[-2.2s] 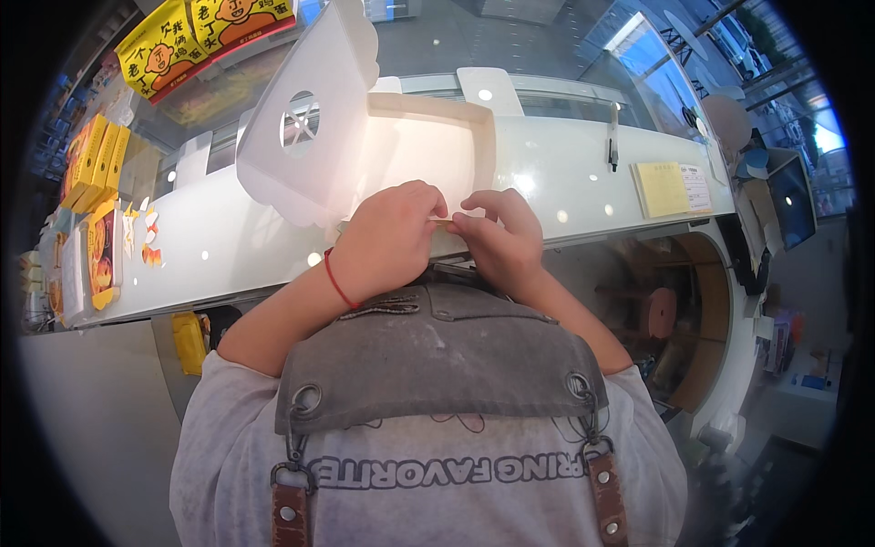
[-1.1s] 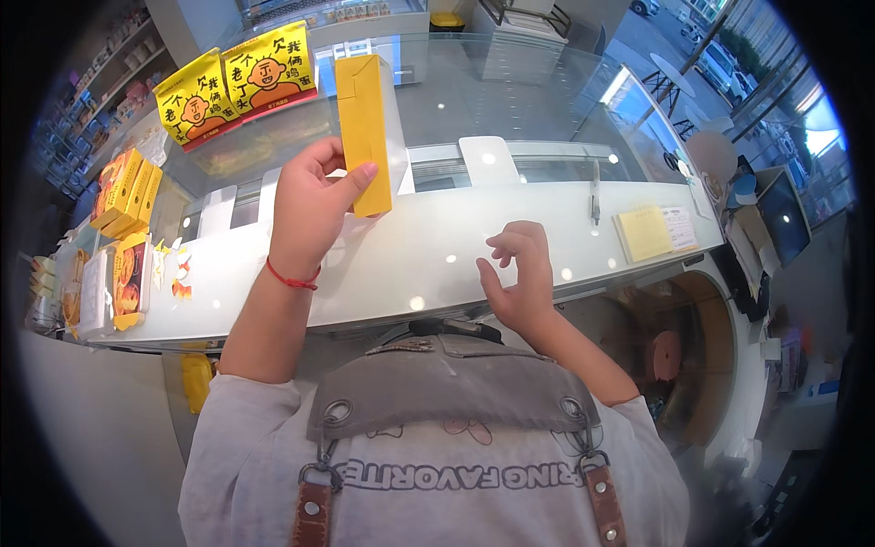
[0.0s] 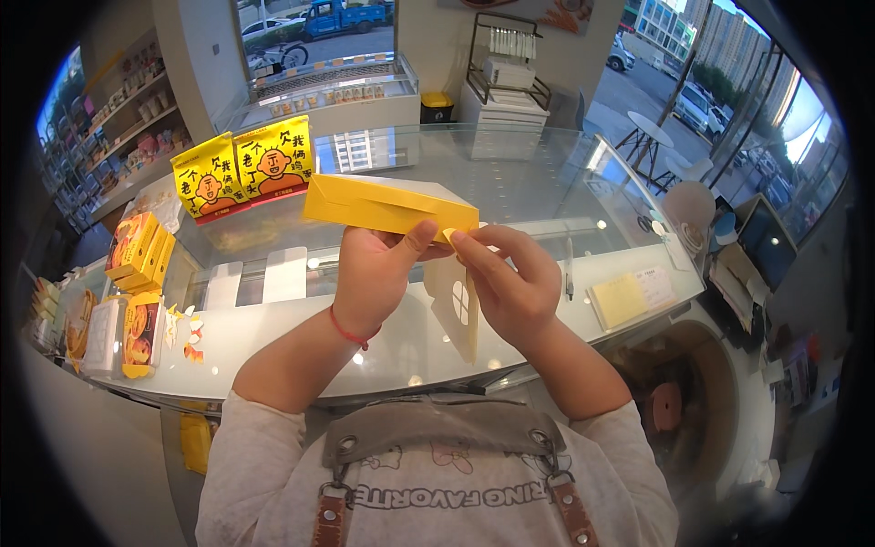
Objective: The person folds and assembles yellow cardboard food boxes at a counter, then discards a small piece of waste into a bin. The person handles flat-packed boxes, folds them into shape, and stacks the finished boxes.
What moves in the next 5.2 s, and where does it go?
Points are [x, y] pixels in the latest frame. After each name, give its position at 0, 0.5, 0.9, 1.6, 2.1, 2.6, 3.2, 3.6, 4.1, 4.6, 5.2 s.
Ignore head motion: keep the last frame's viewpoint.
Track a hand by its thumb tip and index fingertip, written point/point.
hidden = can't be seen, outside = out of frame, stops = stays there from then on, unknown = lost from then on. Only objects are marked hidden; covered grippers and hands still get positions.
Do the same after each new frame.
yellow custard tart box: [394, 205] [409, 216] [427, 225] [484, 232] [461, 350] [447, 367] [401, 373] [374, 364] [355, 367] [365, 364] [392, 370]
left hand: [428, 217]/[436, 199] [441, 223]/[449, 211] [469, 251]/[464, 224] [395, 287]/[403, 275] [365, 323]/[401, 282] [352, 335]/[376, 329] [310, 328]/[329, 333] [284, 323]/[307, 304] [270, 323]/[296, 328] [294, 339]/[324, 314] [322, 380]/[360, 375]
right hand: [470, 259]/[460, 235] [477, 257]/[477, 238] [489, 258]/[504, 218] [535, 265]/[531, 251] [521, 340]/[482, 331] [487, 287]/[463, 295] [451, 291]/[434, 302] [445, 296]/[421, 291] [423, 299]/[416, 300] [443, 314]/[415, 288] [451, 361]/[424, 355]

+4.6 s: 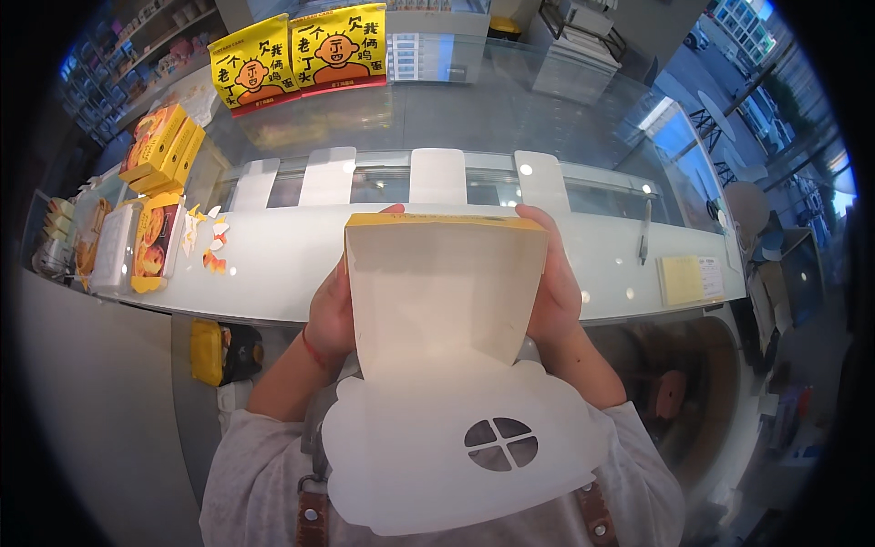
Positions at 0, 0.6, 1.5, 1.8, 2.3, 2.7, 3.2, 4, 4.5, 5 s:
yellow custard tart box: [443, 298] [462, 306] [481, 307] [492, 299] [514, 293] [526, 293] [526, 224] [531, 236] [544, 246] [543, 249]
left hand: [353, 257]/[395, 228] [377, 310]/[420, 305] [400, 365]/[429, 336] [405, 361]/[437, 320] [393, 411]/[444, 260] [448, 359]/[441, 257] [452, 266]/[413, 213] [450, 276]/[442, 233] [461, 289]/[459, 247] [476, 293]/[465, 243]
right hand: [550, 255]/[518, 216] [533, 307]/[498, 293] [540, 348]/[507, 317] [560, 340]/[526, 305] [583, 390]/[566, 274] [566, 359]/[583, 274] [579, 273]/[596, 239] [574, 294]/[571, 263] [575, 295]/[583, 260] [570, 289]/[582, 256]

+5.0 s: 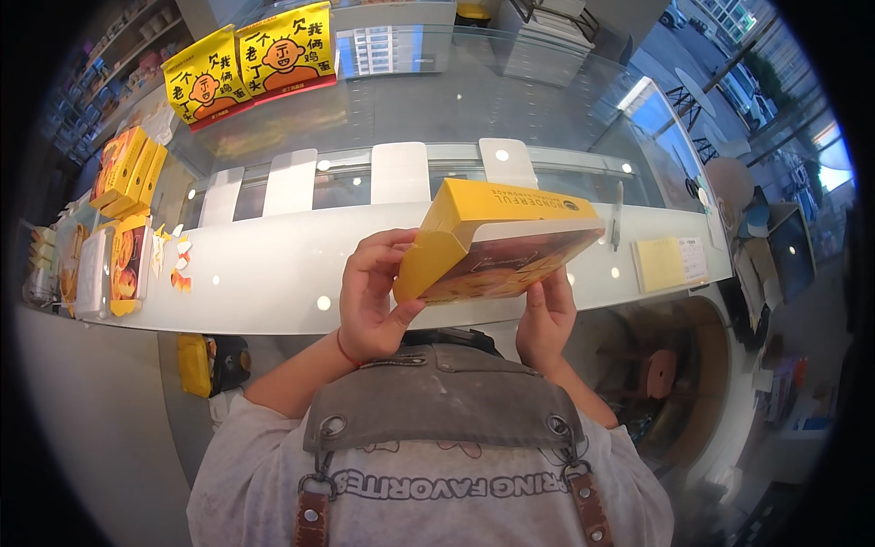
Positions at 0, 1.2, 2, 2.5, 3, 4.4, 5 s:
yellow custard tart box: [495, 246] [473, 259] [427, 305] [429, 302] [446, 323] [470, 323] [454, 309]
left hand: [421, 300]/[402, 249] [428, 296]/[415, 242] [420, 314]/[407, 266] [408, 312]/[410, 273] [425, 324]/[429, 288] [444, 314]/[452, 295] [427, 292]/[434, 278]
right hand: [531, 285]/[544, 248] [522, 293]/[536, 256] [522, 305]/[528, 288] [523, 316]/[538, 299] [529, 360]/[551, 329] [553, 306]/[542, 295] [525, 276]/[516, 278]

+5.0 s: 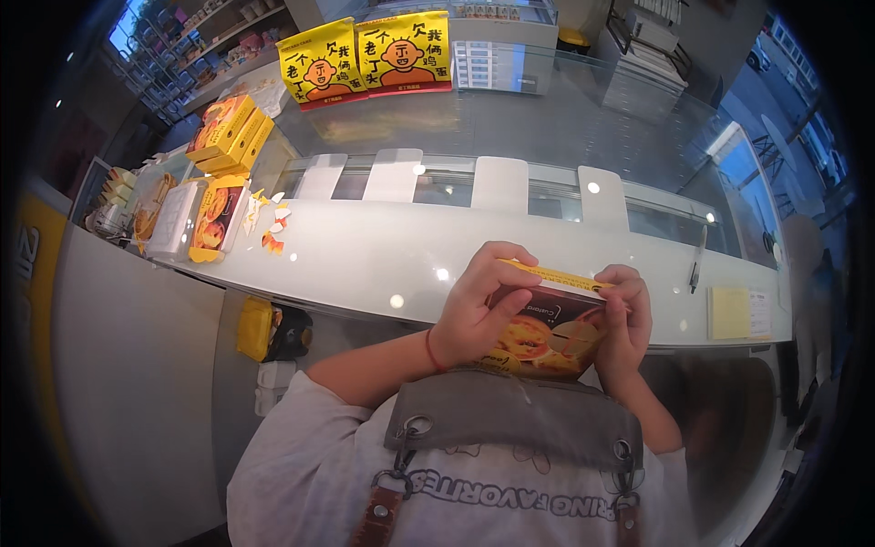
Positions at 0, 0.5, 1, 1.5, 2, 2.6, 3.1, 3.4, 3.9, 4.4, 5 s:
yellow custard tart box: [539, 320] [487, 278] [386, 239] [204, 108] [230, 119] [214, 121] [214, 121] [214, 121] [214, 121] hidden hidden
bunch of cardboard scraps: [268, 220] [268, 220] [268, 220] [268, 220] [268, 220] [268, 220] [260, 218] [266, 220] [298, 246] [330, 236] [347, 261]
left hand: [523, 294]/[532, 282] [411, 238]/[416, 222] [294, 217]/[288, 213] [165, 131]/[165, 132] [189, 134]/[190, 137] [224, 217]/[213, 204] [271, 298]/[254, 287] [266, 324]/[257, 318] [275, 272]/[252, 254] [346, 281]/[315, 235] [356, 323]/[378, 335]
right hand: [611, 296]/[602, 297] [528, 253]/[530, 216] [439, 218]/[431, 222] [440, 235]/[439, 229] [440, 234]/[437, 231] [404, 276]/[396, 236] [268, 245]/[254, 192] [268, 233]/[254, 204] [316, 241]/[289, 238] [346, 218]/[330, 198] [352, 283]/[326, 260]

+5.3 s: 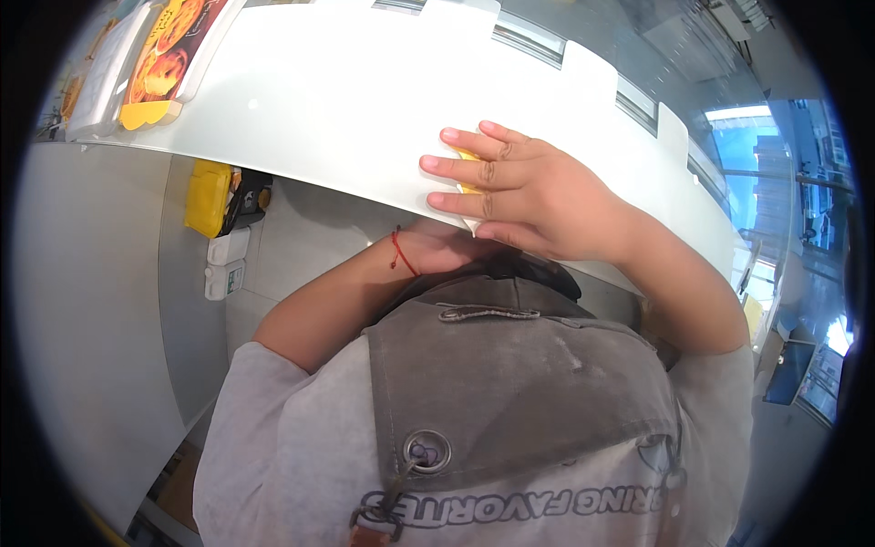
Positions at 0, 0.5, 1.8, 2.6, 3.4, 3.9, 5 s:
bunch of cardboard scraps: [470, 189] hidden [506, 348] [429, 420] [397, 409] [391, 411] [304, 413]
single small cardboard scrap: hidden hidden hidden hidden [487, 210] hidden [395, 325]
left hand: [489, 190]/[521, 196] [512, 243]/[539, 258] [506, 319]/[532, 318] [425, 398]/[430, 402] [396, 392]/[400, 395] [392, 394]/[393, 398] [293, 393]/[291, 395]
right hand: [485, 228]/[441, 201] [496, 313]/[446, 295] [590, 416]/[556, 413] [520, 236]/[526, 237] [510, 215]/[513, 214] [476, 211]/[482, 212] [384, 333]/[386, 326]

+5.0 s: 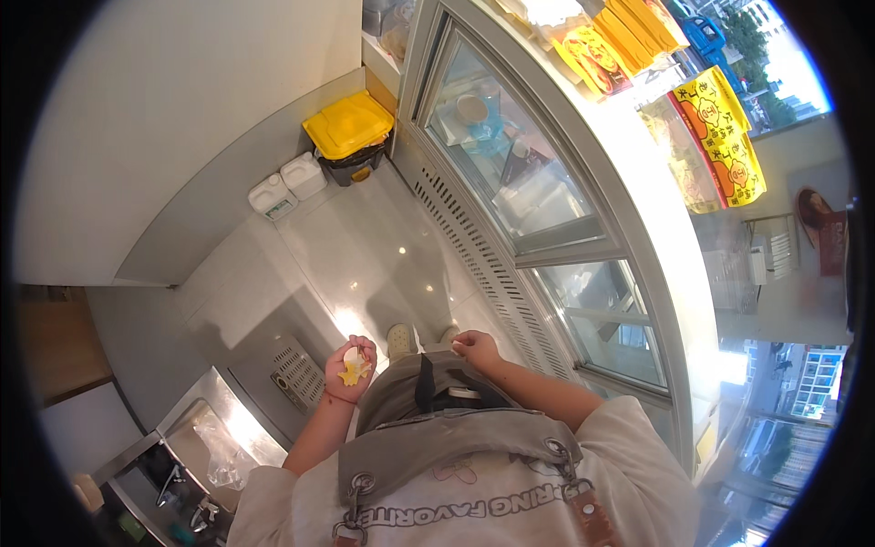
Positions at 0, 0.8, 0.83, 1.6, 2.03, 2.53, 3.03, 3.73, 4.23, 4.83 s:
bunch of cardboard scraps: [354, 365] [317, 229] [310, 225] [226, 183] [245, 189] [325, 173] [346, 167] [349, 162] stops
single small cardboard scrap: [455, 347] hidden hidden hidden hidden hidden hidden [366, 158] hidden hidden
left hand: [350, 339]/[351, 339] [308, 204]/[310, 196] [301, 200]/[304, 191] [216, 166]/[215, 158] [235, 177]/[236, 167] [313, 170]/[319, 162] [340, 165]/[342, 163] [357, 169]/[358, 165] [347, 167]/[347, 176] [342, 170]/[344, 172]
right hand: [454, 346]/[455, 342] [447, 229]/[447, 228] [443, 225]/[444, 224] [385, 160]/[384, 161] [392, 160]/[392, 161] [374, 157]/[375, 158] [361, 140]/[360, 137] [357, 154]/[359, 155] [362, 160]/[365, 158] [394, 155]/[395, 158]

